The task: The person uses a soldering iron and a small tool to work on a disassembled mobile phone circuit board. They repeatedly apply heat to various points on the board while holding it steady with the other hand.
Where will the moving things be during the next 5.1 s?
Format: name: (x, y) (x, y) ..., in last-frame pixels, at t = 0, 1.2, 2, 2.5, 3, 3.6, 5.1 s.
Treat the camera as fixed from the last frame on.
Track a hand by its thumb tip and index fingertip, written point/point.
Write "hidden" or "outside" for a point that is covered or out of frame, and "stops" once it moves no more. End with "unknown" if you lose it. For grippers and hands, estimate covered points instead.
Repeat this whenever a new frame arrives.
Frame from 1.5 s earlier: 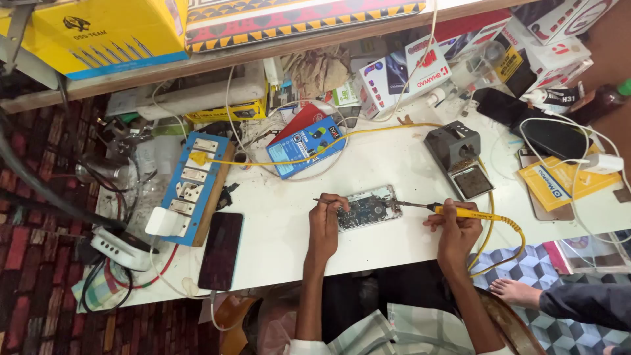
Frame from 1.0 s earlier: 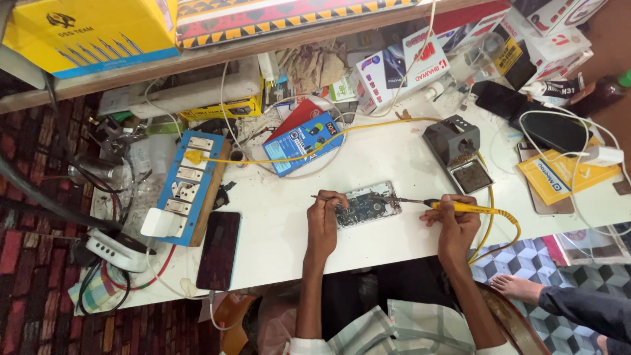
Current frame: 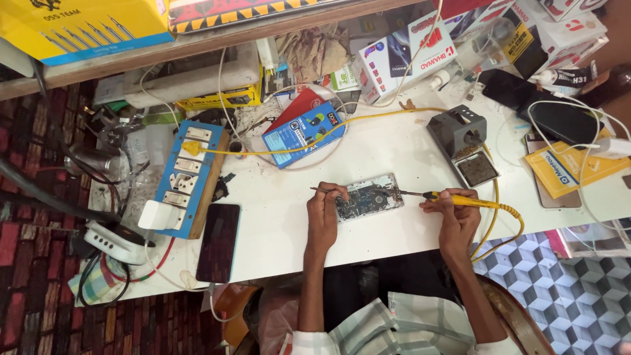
right hand: (445, 191)/(447, 193) (442, 192)/(443, 195) (441, 192)/(442, 195) (443, 192)/(446, 193) (456, 183)/(449, 182) (454, 186)/(448, 192) (456, 189)/(452, 194)

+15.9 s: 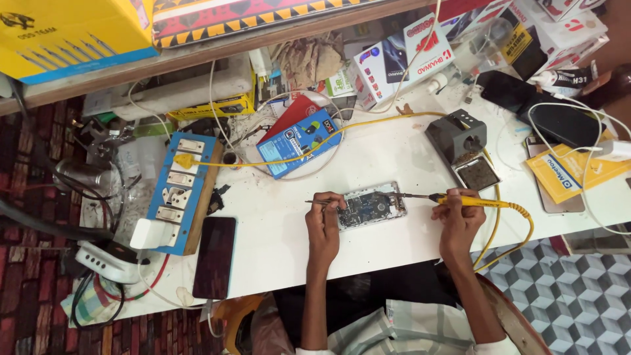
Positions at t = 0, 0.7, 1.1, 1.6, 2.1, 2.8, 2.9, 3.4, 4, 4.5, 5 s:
yellow soldering iron: (456, 200) (451, 207) (451, 213) (450, 214) (458, 215) (464, 205) stops
right hand: (453, 191)/(448, 194) (449, 198)/(442, 203) (446, 203)/(445, 205) (443, 205)/(444, 207) (453, 204)/(451, 208) (462, 197)/(457, 198) (460, 196)/(456, 198) (465, 196)/(460, 200) (464, 192)/(459, 197) stops

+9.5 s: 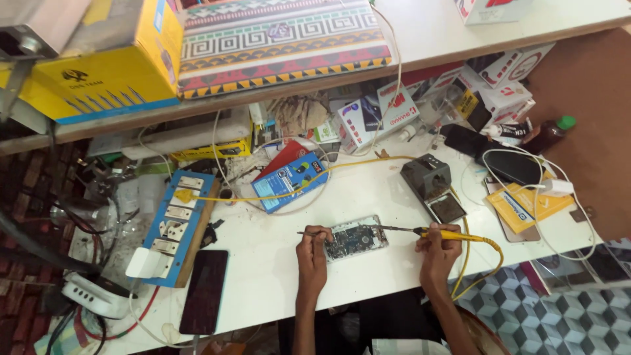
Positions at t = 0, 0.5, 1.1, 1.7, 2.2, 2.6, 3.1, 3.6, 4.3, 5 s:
yellow soldering iron: (438, 234) (435, 233) (432, 231) (426, 238) (425, 240) stops
right hand: (434, 225)/(434, 228) (429, 225)/(430, 230) (425, 222)/(425, 228) (418, 229)/(423, 232) (417, 233)/(419, 236) (415, 233)/(414, 239) (413, 233)/(418, 236) (410, 234)/(416, 237) (416, 235)/(423, 237) (412, 235)/(417, 236)

